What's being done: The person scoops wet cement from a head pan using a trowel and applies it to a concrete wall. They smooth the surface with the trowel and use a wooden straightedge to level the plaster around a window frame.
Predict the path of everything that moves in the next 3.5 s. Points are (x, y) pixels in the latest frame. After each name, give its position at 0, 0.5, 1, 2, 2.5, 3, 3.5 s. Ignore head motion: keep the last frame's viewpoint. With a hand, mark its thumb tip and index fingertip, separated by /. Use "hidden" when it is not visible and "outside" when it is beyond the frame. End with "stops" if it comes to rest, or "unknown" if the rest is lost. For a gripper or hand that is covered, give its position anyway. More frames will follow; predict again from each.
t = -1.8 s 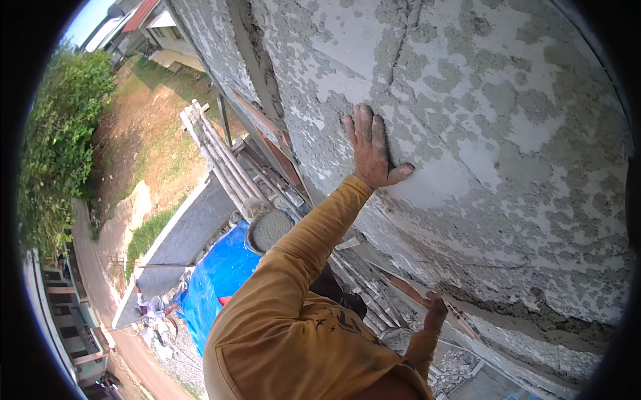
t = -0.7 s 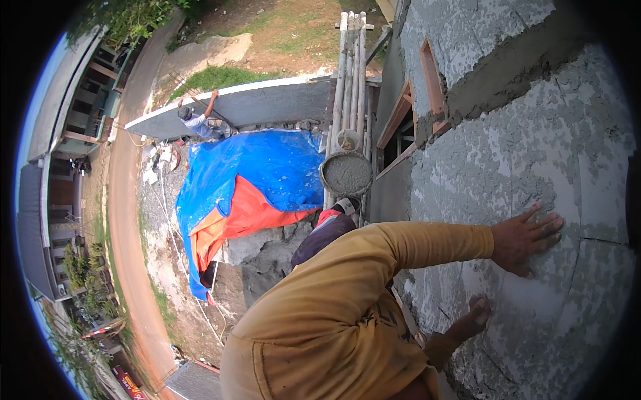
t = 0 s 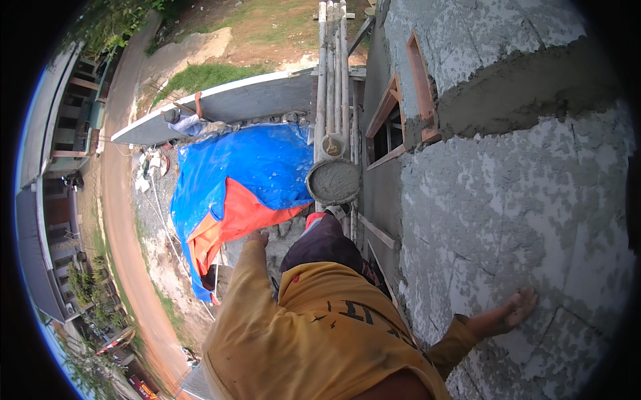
left hand: (266, 231)/(257, 231) (312, 181)/(303, 177) (289, 193)/(280, 194) (284, 204)/(276, 205) (285, 215)/(283, 213) (294, 215)/(287, 213) (291, 217)/(283, 214)

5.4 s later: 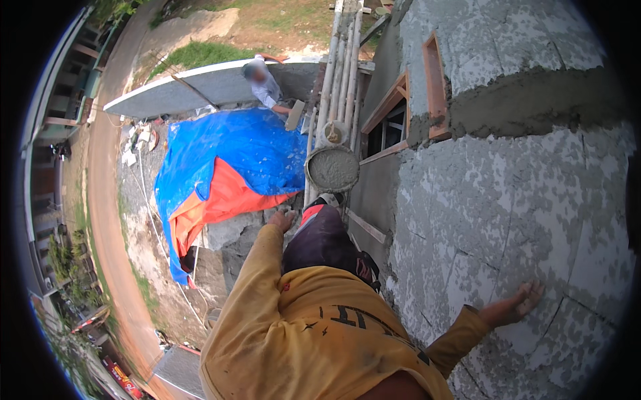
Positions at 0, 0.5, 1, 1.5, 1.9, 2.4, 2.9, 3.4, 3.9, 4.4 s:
short wooden plank: (294, 115) (294, 115) (294, 115) (294, 115) (318, 104) (313, 111) (311, 104) (336, 106) stops
left hand: (294, 212)/(286, 209) (281, 220)/(273, 218) (287, 191)/(279, 192) (298, 130)/(283, 124) (309, 125)/(296, 110) (286, 117)/(281, 113) (253, 108)/(252, 110) (305, 98)/(306, 102) (297, 111)/(299, 115) (297, 106)/(290, 111)
right hand: (533, 287)/(542, 283) (485, 219)/(491, 211) (427, 168)/(434, 164) (440, 164)/(450, 160) (443, 168)/(453, 163) (441, 164)/(449, 160) stops

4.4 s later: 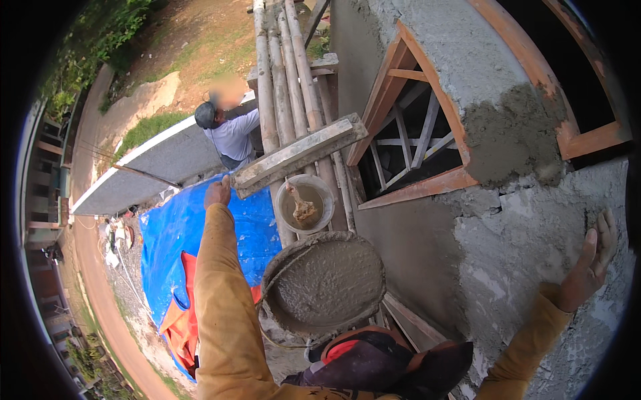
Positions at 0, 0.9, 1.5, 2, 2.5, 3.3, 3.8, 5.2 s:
long wooden straightedge with cement-caked end: hidden hidden (223, 77) (202, 118) (145, 151) hidden hidden hidden
left hand: (227, 175)/(223, 187) (237, 241)/(232, 242) (222, 190)/(197, 188) (216, 106)/(169, 113) (121, 146)/(110, 148) unknown
right hand: (596, 234)/(602, 214) (517, 40)/(528, 36) (517, 37)/(528, 32) (520, 45)/(529, 32) (527, 50)/(519, 34) unknown

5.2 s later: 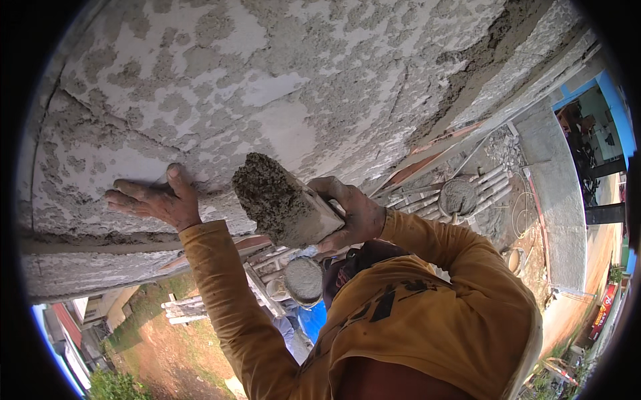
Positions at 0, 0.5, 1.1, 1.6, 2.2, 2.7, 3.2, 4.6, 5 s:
long wooden straightedge with cement-caked end: (302, 212) (473, 173) (498, 196) (501, 213) (500, 214) (497, 204) (502, 205) (469, 134) (453, 131)
left hand: (174, 166)/(116, 181) (167, 174)/(105, 194) (172, 174)/(114, 188) (169, 173)/(112, 187) (299, 79)/(216, 63) (307, 39)/(245, 19) (330, 39)/(254, 9) (461, 168)/(456, 147) (460, 158)/(453, 146)
right hand: (320, 251)/(310, 188) (475, 164)/(489, 155) (509, 187)/(523, 189) (512, 203)/(525, 207) (497, 209)/(502, 212) (493, 199)/(504, 205) (498, 200)/(506, 202) (475, 135)/(490, 133) (449, 170)/(464, 157)

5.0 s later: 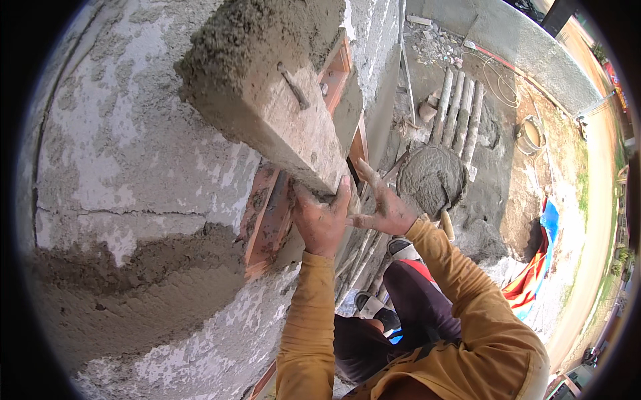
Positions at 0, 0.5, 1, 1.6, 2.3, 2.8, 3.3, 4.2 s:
long wooden straightedge with cement-caked end: (298, 135) (371, 100) (365, 71) (357, 86) (356, 112) (357, 96) (353, 103) (348, 118)
left hand: (346, 180)/(314, 171) (310, 277)/(270, 272) (218, 376)/(208, 390) (215, 374)/(201, 388) (215, 373)/(201, 387) (215, 370)/(203, 386) stops
right hand: (348, 222)/(361, 157) (361, 146)/(379, 121) (354, 77)/(377, 51) (347, 97)/(367, 71) (344, 118)/(358, 90) (347, 100)/(363, 80) (344, 112)/(360, 87) (340, 148)/(355, 122)

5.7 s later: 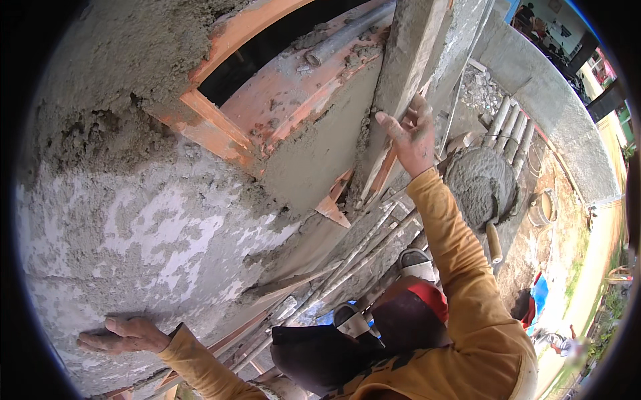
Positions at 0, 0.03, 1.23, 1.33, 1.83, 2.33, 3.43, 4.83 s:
long wooden straightedge with cement-caked end: (403, 80) (402, 81) (370, 95) (375, 89) (351, 95) (343, 106) (355, 80) (394, 19)
left hand: (107, 318)/(79, 330) (108, 322)/(79, 334) (111, 334)/(85, 339) (110, 329)/(84, 336) (108, 327)/(83, 335) (109, 324)/(83, 333) (107, 327)/(85, 337) (342, 205)/(350, 197)
right hand: (385, 122)/(410, 101) (388, 107)/(413, 86) (344, 161)/(376, 127) (338, 184)/(366, 151) (325, 194)/(358, 160) (323, 204)/(351, 169) (334, 190)/(359, 158) (324, 189)/(360, 147)

